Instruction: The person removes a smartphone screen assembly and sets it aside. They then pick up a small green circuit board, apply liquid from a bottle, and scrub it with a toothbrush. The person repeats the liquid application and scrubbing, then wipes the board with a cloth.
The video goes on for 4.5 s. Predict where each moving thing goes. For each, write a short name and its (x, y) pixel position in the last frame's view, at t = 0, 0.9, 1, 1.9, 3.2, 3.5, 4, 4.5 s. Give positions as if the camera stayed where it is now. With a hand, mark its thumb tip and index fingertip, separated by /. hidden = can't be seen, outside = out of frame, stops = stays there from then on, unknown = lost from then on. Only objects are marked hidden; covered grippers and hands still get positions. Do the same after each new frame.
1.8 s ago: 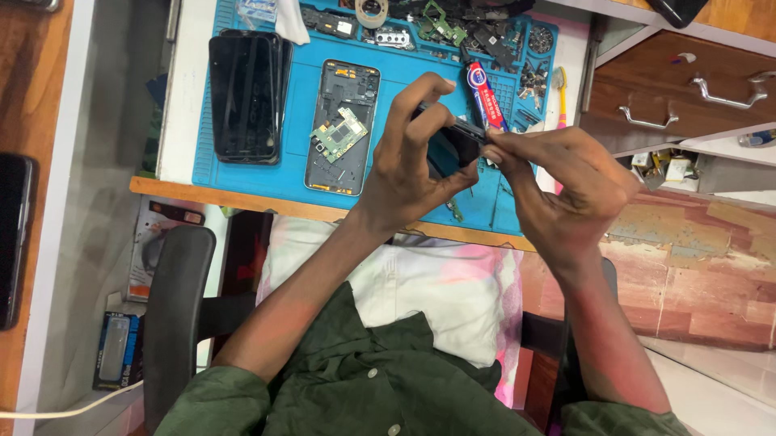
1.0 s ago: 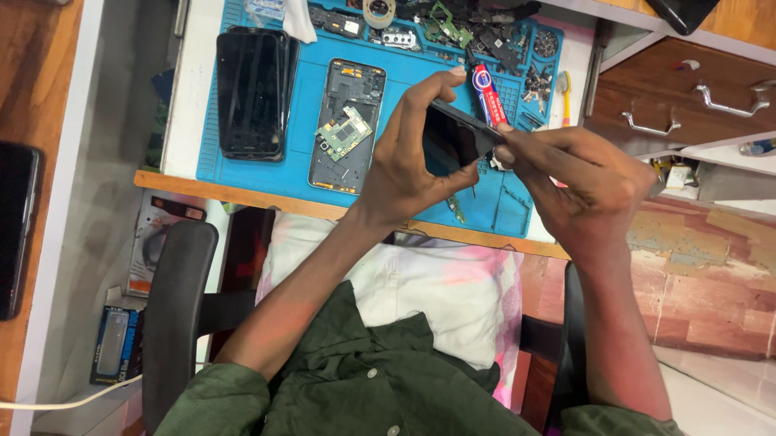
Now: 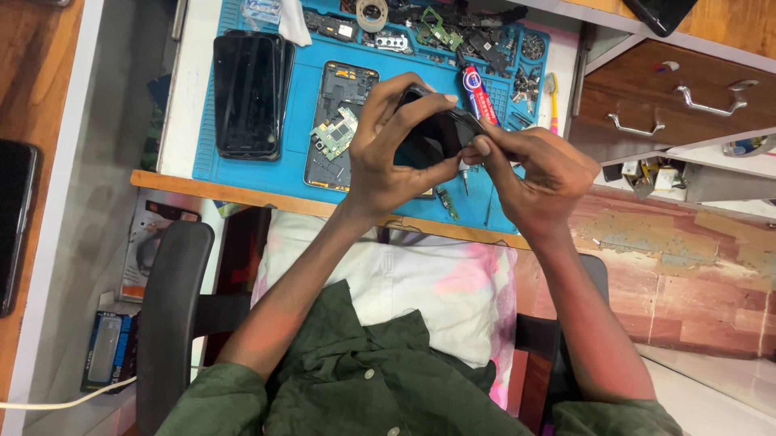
phone screen panel with flex cable: (429, 136) (424, 121) (426, 118) (451, 147) (427, 159) (416, 151) (412, 159) (407, 165)
grey and black phone midframe: (444, 119) (436, 108) (438, 99) (464, 138) (444, 146) (429, 130) (428, 142) (428, 149)
left hand: (460, 158)/(448, 101) (462, 138)/(447, 83) (458, 166)/(468, 101) (485, 133)/(484, 89) (435, 113)/(423, 104) (388, 76)/(383, 82) (370, 77)/(368, 84) (375, 81)/(375, 84)
right hand: (478, 139)/(488, 121) (469, 135)/(472, 117) (474, 133)/(478, 114) (487, 147)/(486, 129) (532, 115)/(534, 108) (535, 123)/(537, 116) (533, 117)/(540, 106) (532, 118)/(530, 103)

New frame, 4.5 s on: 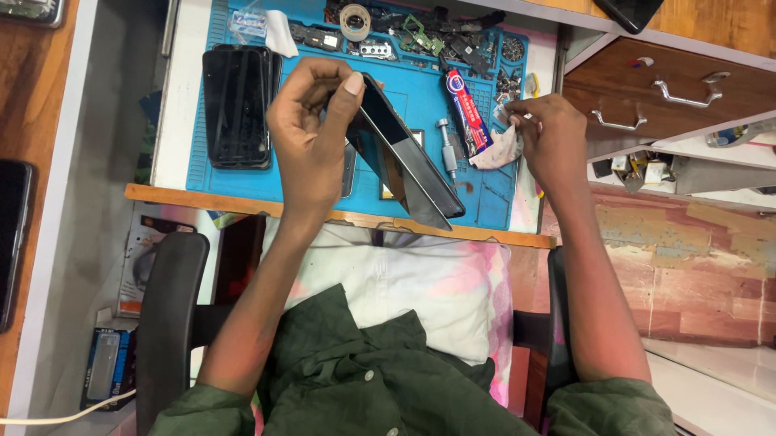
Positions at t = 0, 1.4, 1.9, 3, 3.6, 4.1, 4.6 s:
phone screen panel with flex cable: (390, 163) (390, 133) (382, 135) (391, 145) (382, 146) (361, 132) (340, 154)
grey and black phone midframe: (410, 148) (434, 132) (448, 124) (554, 91) (490, 172) (456, 172) (501, 108)
left hand: (356, 84)/(357, 87) (403, 131)/(400, 96) (369, 120)/(376, 89) (441, 179)/(339, 101) (458, 175)/(326, 126) (432, 166)/(331, 121) (363, 145)/(241, 87)
right hand: (514, 116)/(510, 101) (437, 155)/(435, 148) (460, 135)/(451, 142) (534, 139)/(537, 130) (477, 164)/(507, 143) (460, 177)/(452, 165) (517, 106)/(510, 84)

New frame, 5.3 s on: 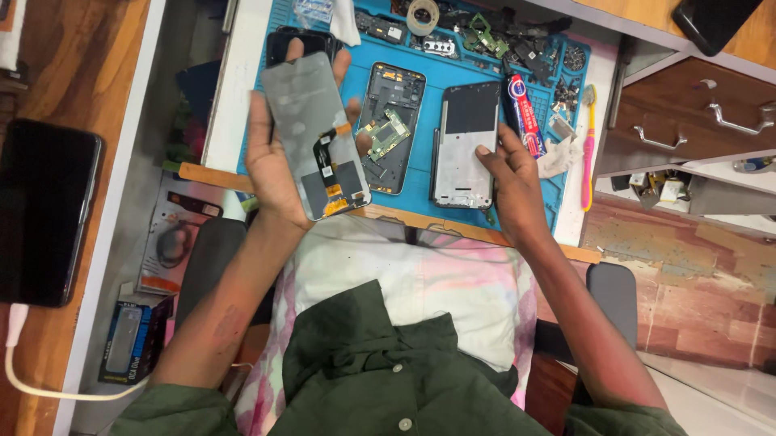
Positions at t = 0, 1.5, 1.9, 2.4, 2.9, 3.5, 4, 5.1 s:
phone screen panel with flex cable: (315, 136) (410, 189) (409, 195) (413, 199) (414, 199) (414, 189) (414, 191) (452, 156)
left hand: (256, 98)/(290, 49) (390, 178)/(386, 108) (371, 158)/(385, 112) (381, 169)/(386, 110) (386, 169)/(388, 107) (378, 172)/(387, 120) (375, 176)/(384, 124) (365, 155)/(375, 141)
right hand: (480, 149)/(478, 119) (421, 229)/(414, 222) (428, 225)/(413, 223) (435, 222)/(415, 221) (436, 220)/(416, 220) (427, 226)/(424, 231) (424, 229)/(420, 228) (462, 185)/(480, 145)

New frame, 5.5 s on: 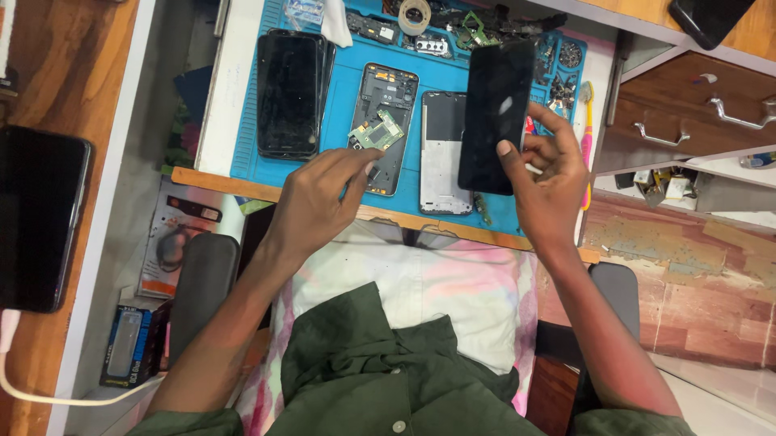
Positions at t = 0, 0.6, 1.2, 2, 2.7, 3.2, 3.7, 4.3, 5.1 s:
phone screen panel with flex cable: (496, 117) (460, 81) (404, 62) (473, 164) (441, 167) stops
small green circuit board: (377, 132) (378, 133) (380, 135) (375, 145) (366, 174) (350, 163) (333, 168) (364, 189) (372, 163)
pink and yellow toothbrush: (587, 143) (587, 143) (587, 143) (587, 143) (597, 141) (510, 56) (467, 36) (580, 149) (588, 192)
left hand: (366, 170)/(374, 154) (370, 174)/(373, 155) (373, 168)/(354, 125) (377, 157)/(361, 152) (355, 169)/(349, 165) (293, 137)/(357, 102) (269, 163)/(339, 91) (372, 203)/(368, 126) (374, 166)/(369, 138)
right hand: (502, 146)/(531, 109) (518, 111)/(508, 91) (449, 84)/(436, 64) (446, 205)/(443, 190) (598, 148)/(616, 138) (514, 78)/(513, 74) outside (571, 146)/(588, 137) (404, 171)/(401, 162)

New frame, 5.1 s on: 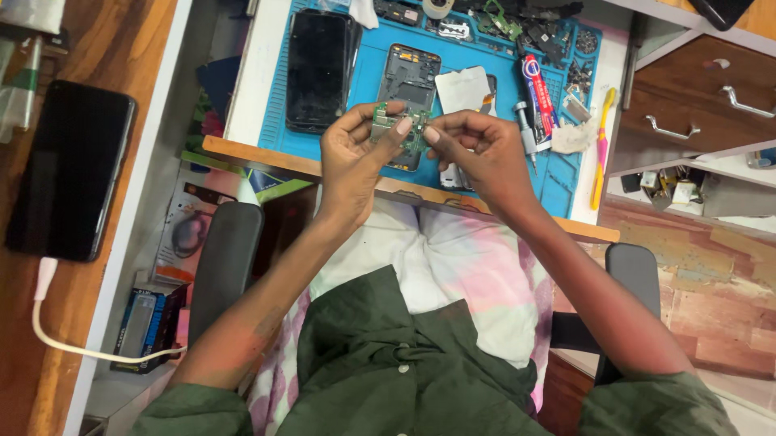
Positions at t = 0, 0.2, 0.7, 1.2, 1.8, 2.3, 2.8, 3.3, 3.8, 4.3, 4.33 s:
small green circuit board: (401, 128) (397, 130) (397, 139) (373, 122) (385, 127) (406, 137) (397, 146) (390, 121) (407, 141) (410, 148) (410, 147)
left hand: (406, 126)/(400, 106) (404, 126)/(396, 110) (402, 131)/(385, 138) (374, 118)/(365, 110) (387, 134)/(380, 129) (394, 162)/(401, 158) (385, 157)/(374, 177) (386, 135)/(379, 109) (406, 154)/(394, 99) (411, 157)/(403, 106) (411, 157)/(404, 108)
right hand: (431, 137)/(427, 132) (423, 143)/(423, 133) (422, 149)/(419, 138) (434, 116)/(436, 102) (433, 112)/(426, 97) (443, 141)/(439, 151) (428, 152)/(423, 171) (423, 136)/(424, 128) (426, 127)/(418, 112) (422, 138)/(425, 123) (423, 137)/(426, 124)

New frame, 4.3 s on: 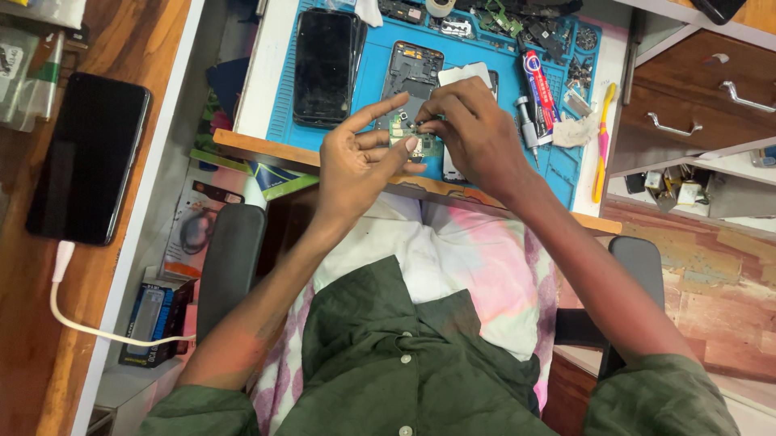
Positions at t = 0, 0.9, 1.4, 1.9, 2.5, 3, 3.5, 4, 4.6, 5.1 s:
small green circuit board: (411, 134) (369, 150) (363, 148) (389, 164) (461, 188) (470, 190) (471, 188) (465, 191) stops
clear plastic bottle: hidden hidden hidden (598, 7) (626, 127) (620, 141) (621, 133) (604, 144) (608, 143) (616, 142)
left hand: (412, 143)/(405, 96) (328, 87)/(411, 87) (307, 82)/(412, 98) (373, 112)/(435, 106) (443, 121)/(519, 106) (461, 123)/(536, 98) (457, 127)/(529, 108) (453, 122)/(530, 99) (437, 118)/(523, 96) (440, 124)/(526, 105)
right hand: (424, 125)/(427, 111) (450, 21)/(451, 11) unknown

